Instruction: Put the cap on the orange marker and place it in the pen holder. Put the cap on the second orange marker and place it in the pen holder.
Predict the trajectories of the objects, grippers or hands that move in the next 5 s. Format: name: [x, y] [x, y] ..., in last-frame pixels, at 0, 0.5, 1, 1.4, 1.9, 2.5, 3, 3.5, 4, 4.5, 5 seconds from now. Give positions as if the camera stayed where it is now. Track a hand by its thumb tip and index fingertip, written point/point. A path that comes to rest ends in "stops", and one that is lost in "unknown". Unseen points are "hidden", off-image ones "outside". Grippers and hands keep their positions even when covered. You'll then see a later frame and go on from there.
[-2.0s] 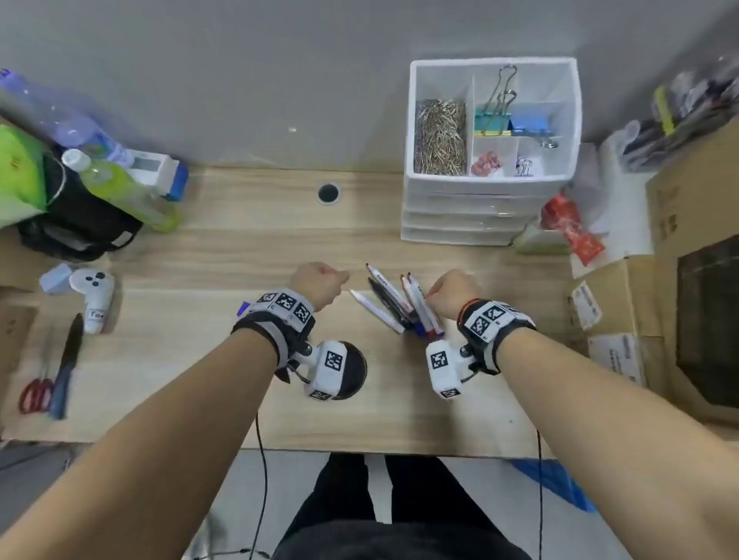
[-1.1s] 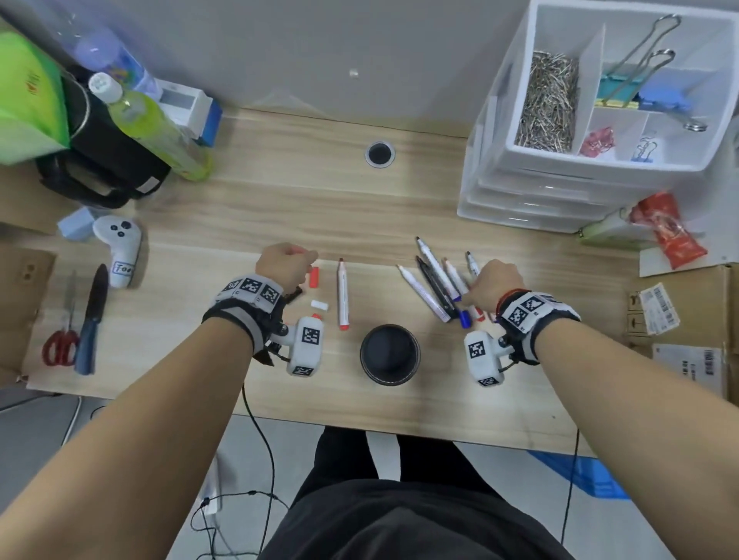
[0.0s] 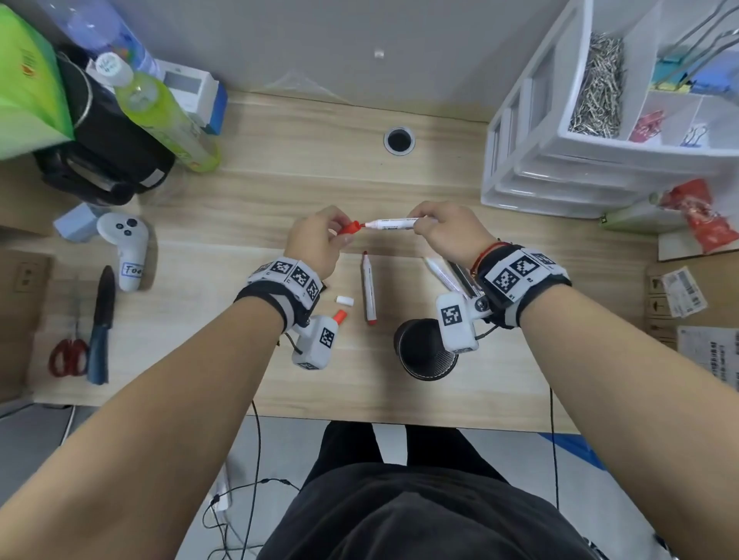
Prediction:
orange marker with white barrel: [395, 224] [414, 233] [419, 275] [423, 311] [415, 334] [436, 344] stops
orange marker with white barrel: [368, 288] [368, 288] [368, 288] [368, 288] [368, 288] [368, 288] [368, 288] [368, 288] [423, 237] [447, 222] [441, 237]
orange marker cap: [351, 227] [395, 230] [415, 254] [433, 276] [430, 330] [471, 339] stops
orange marker cap: [339, 315] [339, 315] [339, 315] [339, 316] [339, 318] [392, 271] [416, 268] [408, 250] [398, 230] [399, 228] [413, 244]
left hand: [349, 234]/[349, 227] [398, 235]/[400, 223] [412, 262]/[406, 243] [380, 295]/[377, 291] [339, 320]/[333, 310] [397, 274]/[393, 270] [421, 279]/[420, 267] [375, 280]/[359, 295] [431, 238]/[417, 248] [411, 239]/[403, 225] [417, 259]/[412, 230]
right hand: [417, 220]/[406, 224] [418, 215]/[426, 251] [457, 212]/[489, 254] [408, 288]/[417, 299] [416, 342]/[415, 326] [514, 287]/[512, 285] [489, 314]/[497, 311] [482, 292]/[501, 287] [431, 225]/[420, 244] [451, 228]/[448, 225] [444, 241]/[439, 234]

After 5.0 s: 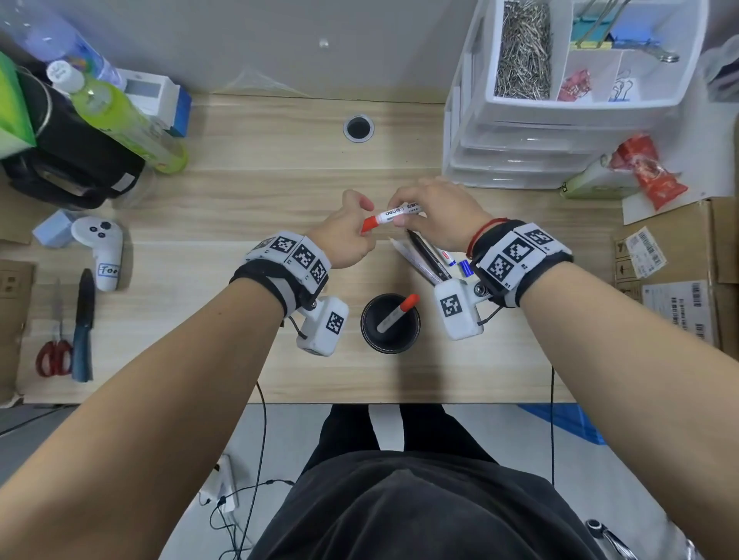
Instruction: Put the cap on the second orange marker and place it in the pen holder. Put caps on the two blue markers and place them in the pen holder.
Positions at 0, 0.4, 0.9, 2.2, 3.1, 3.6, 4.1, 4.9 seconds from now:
orange marker with white barrel: [395, 214] [397, 216] hidden [381, 273] [394, 309] stops
blue marker with white barrel: [441, 252] [441, 252] [441, 252] [441, 252] [441, 252] [441, 252] [433, 229] [400, 208]
orange marker cap: [369, 223] hidden hidden [409, 239] [413, 292] stops
blue marker cap: [465, 268] [465, 268] [465, 268] [465, 268] [465, 268] [460, 246] [372, 220] [362, 213]
left hand: [371, 235]/[366, 209] [378, 232]/[374, 190] [397, 231]/[384, 185] [375, 307]/[376, 294] [384, 271]/[374, 273] [358, 247]/[354, 253] [376, 218]/[376, 226] [376, 224]/[366, 215]
right hand: [394, 215]/[390, 210] [370, 212]/[414, 236] [366, 208]/[423, 230] [383, 265]/[388, 265] [454, 253]/[451, 250] [455, 252]/[470, 258] [416, 229]/[419, 221] [423, 211]/[419, 225]

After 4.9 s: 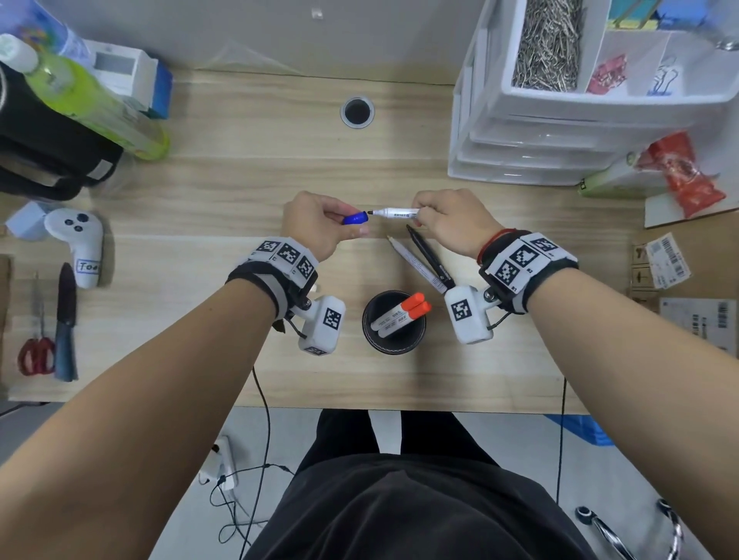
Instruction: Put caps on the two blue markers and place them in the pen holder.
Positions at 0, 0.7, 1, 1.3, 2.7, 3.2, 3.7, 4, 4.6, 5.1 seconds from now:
blue marker with white barrel: [398, 212] [386, 229] [389, 239] [392, 247] [380, 311] stops
blue marker with white barrel: hidden hidden hidden hidden [482, 241] [434, 213] [426, 220] [399, 211] [433, 218] [394, 275]
blue marker cap: [356, 217] [367, 215] [372, 214] [378, 213] [383, 286] stops
blue marker cap: [264, 259] [264, 259] [264, 259] [264, 259] [386, 222] [390, 209] [388, 218] [388, 211] [423, 176] [408, 232]
left hand: [372, 227]/[361, 215] [379, 241]/[375, 220] [331, 244]/[325, 220] [273, 284]/[266, 275] [376, 227]/[382, 221] [384, 213]/[390, 207] [383, 218]/[390, 213] [395, 220]/[397, 205] [340, 247]/[332, 230] [293, 281]/[286, 265]
right hand: [425, 213]/[420, 227] [351, 222]/[409, 247] [367, 192]/[418, 221] [374, 183]/[377, 228] [488, 264]/[492, 265] [452, 231]/[450, 220] [442, 229]/[440, 220] [399, 212]/[423, 238] [414, 146]/[424, 208] [389, 232]/[397, 240]

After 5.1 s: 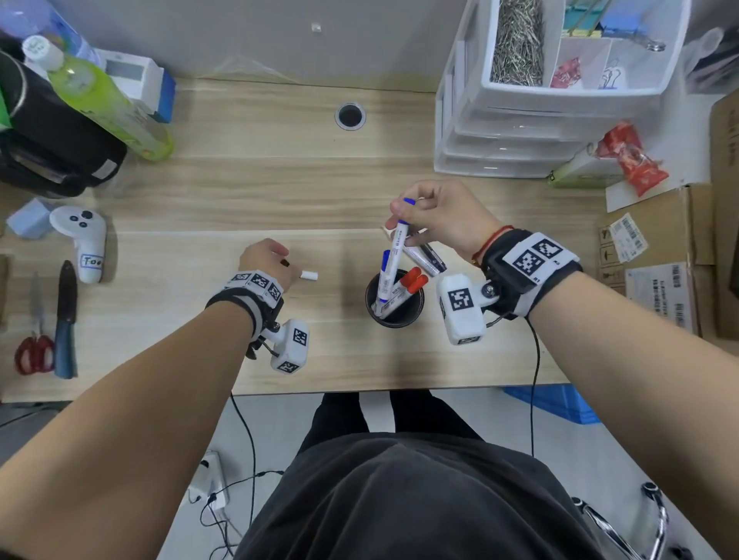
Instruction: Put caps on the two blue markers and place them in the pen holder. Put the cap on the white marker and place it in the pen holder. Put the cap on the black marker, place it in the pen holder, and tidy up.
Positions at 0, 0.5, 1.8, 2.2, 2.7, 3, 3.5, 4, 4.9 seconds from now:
blue marker with white barrel: [395, 252] [390, 293] stops
white marker: [420, 259] [420, 259] [387, 218] [405, 210] [423, 232] [434, 247] [394, 280] [408, 300] [408, 300]
black marker: [433, 256] [433, 256] [431, 185] [472, 191] [472, 191] [472, 191] [472, 191] [459, 184] [405, 210]
blue marker cap: [408, 208] [397, 262] stops
white marker cap: [309, 275] [311, 272] [356, 218] hidden hidden hidden [394, 259] [425, 286] [425, 286]
black marker cap: [285, 262] hidden hidden hidden hidden hidden [289, 260] [308, 247] [357, 215]
left hand: [296, 268]/[289, 254] [312, 277]/[316, 271] [359, 224]/[365, 215] [388, 224]/[387, 194] [359, 233]/[353, 200] [317, 260]/[308, 247] [299, 276]/[294, 249] [312, 252]/[308, 244] [363, 221]/[365, 209]
right hand: [391, 208]/[398, 216] [396, 227]/[409, 236] [402, 220]/[394, 220] [380, 210]/[427, 230] [409, 164]/[455, 200] [397, 194]/[397, 229] [376, 286]/[385, 275] [460, 204]/[462, 196] [413, 221]/[414, 213]

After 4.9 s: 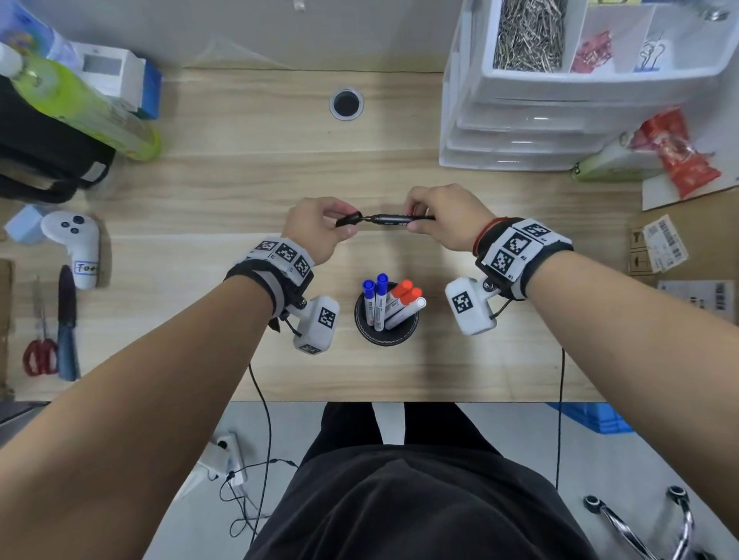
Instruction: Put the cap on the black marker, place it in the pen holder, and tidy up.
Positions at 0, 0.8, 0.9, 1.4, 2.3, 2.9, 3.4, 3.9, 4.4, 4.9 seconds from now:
white marker: [404, 314] [404, 314] [404, 314] [404, 314] [404, 314] [387, 238] [379, 238] [364, 217] [371, 221] [371, 221]
black marker: [396, 218] [400, 194] [399, 207] [398, 267] [358, 268] [347, 246] [348, 240] [349, 230] stops
white marker cap: [418, 304] [418, 304] [418, 304] [418, 304] [418, 304] [389, 232] [377, 217] [364, 214] [367, 208] [367, 208]
black marker cap: [349, 219] [375, 211] [379, 210] [405, 202] [356, 256] [344, 243] [344, 227] [348, 228] [340, 226] [340, 226]
round black pen holder: [386, 314] [386, 314] [386, 314] [386, 314] [374, 274] [371, 254] stops
left hand: [354, 227]/[357, 213] [373, 236]/[369, 175] [367, 264]/[359, 222] [358, 287]/[366, 273] [348, 274]/[364, 248] [371, 260]/[364, 243] [365, 253]/[344, 220] [378, 245]/[370, 229] [352, 259]/[355, 239] [369, 242]/[351, 232]
right hand: [410, 226]/[411, 217] [360, 184]/[424, 214] [371, 185]/[423, 214] [379, 207]/[389, 252] [382, 290]/[369, 250] [374, 260]/[374, 241] [383, 248]/[384, 213] [387, 253]/[365, 226] [366, 258]/[367, 207] [376, 248]/[372, 216]

